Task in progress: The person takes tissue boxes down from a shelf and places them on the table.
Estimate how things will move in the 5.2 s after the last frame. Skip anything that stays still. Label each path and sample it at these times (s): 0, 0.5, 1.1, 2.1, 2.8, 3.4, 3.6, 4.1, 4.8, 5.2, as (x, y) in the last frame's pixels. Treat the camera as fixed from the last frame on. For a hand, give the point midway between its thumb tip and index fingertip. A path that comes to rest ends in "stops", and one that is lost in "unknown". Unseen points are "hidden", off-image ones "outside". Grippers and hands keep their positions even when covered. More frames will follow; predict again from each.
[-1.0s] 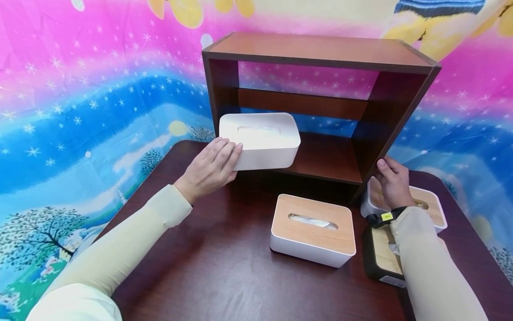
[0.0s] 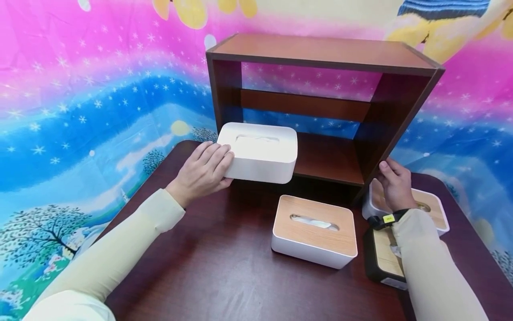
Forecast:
all-white tissue box: (257, 152) (260, 160) (249, 161) (246, 167) (239, 170) (233, 173) (231, 176) (228, 181) (221, 183) (218, 185)
left hand: (233, 164) (230, 169) (224, 172) (218, 178) (211, 181) (205, 185) (203, 187) (200, 191) (194, 193) (191, 195)

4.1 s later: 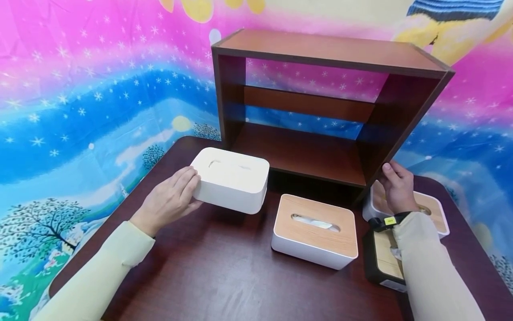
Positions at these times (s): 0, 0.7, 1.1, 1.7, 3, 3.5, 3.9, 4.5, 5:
all-white tissue box: (230, 179) (223, 181) (220, 183) (217, 187) (211, 195) (210, 198) (210, 201) stops
left hand: (202, 188) (195, 190) (192, 192) (189, 196) (183, 202) (181, 205) (181, 208) stops

